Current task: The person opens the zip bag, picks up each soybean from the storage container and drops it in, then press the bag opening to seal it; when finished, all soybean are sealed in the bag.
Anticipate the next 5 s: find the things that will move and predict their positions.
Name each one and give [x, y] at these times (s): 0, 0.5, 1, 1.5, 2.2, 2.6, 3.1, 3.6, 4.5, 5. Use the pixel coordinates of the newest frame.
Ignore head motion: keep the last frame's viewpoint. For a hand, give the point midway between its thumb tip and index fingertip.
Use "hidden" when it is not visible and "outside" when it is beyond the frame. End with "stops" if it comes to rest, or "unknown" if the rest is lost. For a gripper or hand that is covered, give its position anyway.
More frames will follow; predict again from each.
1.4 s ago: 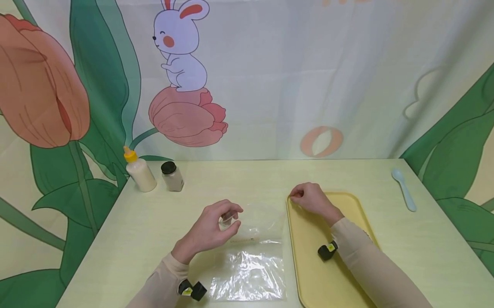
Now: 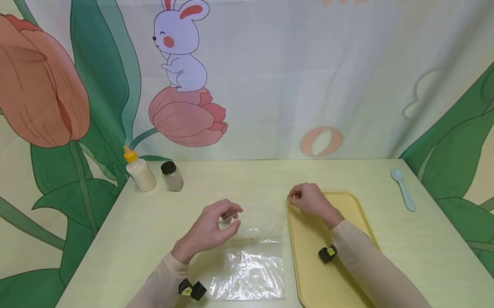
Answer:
clear plastic zip bag: [249, 251] [250, 251] [250, 251] [250, 251] [250, 251] [250, 251] [251, 249] [256, 243] [256, 234] [256, 235]
soybean: [289, 198] [286, 196] [280, 200] [274, 207] hidden hidden hidden hidden hidden hidden
left hand: [241, 213] [241, 213] [241, 213] [242, 213] [241, 213] [241, 212] [241, 210] [234, 207] [221, 201] [219, 200]
right hand: [286, 195] [284, 195] [280, 198] [274, 205] [273, 207] [273, 212] [278, 210] [284, 205] [297, 202] [297, 201]

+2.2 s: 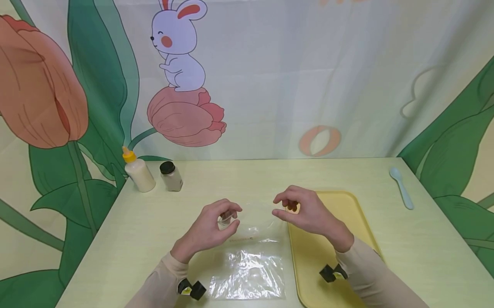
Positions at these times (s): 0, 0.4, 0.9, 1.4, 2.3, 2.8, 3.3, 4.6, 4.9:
clear plastic zip bag: [249, 250] [250, 250] [251, 248] [256, 242] [255, 234] [256, 234] stops
left hand: [241, 212] [240, 211] [241, 210] [233, 206] [220, 200] [219, 200] [226, 195] [276, 204] [273, 203]
right hand: [272, 206] [272, 212] [277, 209] [283, 204] [296, 201] [296, 200] [292, 205] stops

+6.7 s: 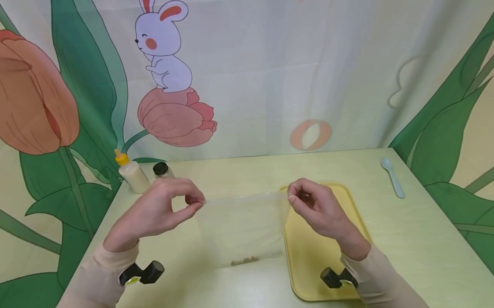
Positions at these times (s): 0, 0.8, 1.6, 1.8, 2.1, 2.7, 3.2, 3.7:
clear plastic zip bag: [244, 229] [244, 223] [246, 221] [246, 220] [247, 219] [247, 221] [248, 229] [248, 231]
left hand: [205, 202] [212, 193] [219, 187] [221, 185] [223, 181] [224, 184] [225, 188] [225, 190]
right hand: [286, 196] [279, 188] [274, 185] [274, 184] [273, 183] [270, 181] [271, 186] [272, 188]

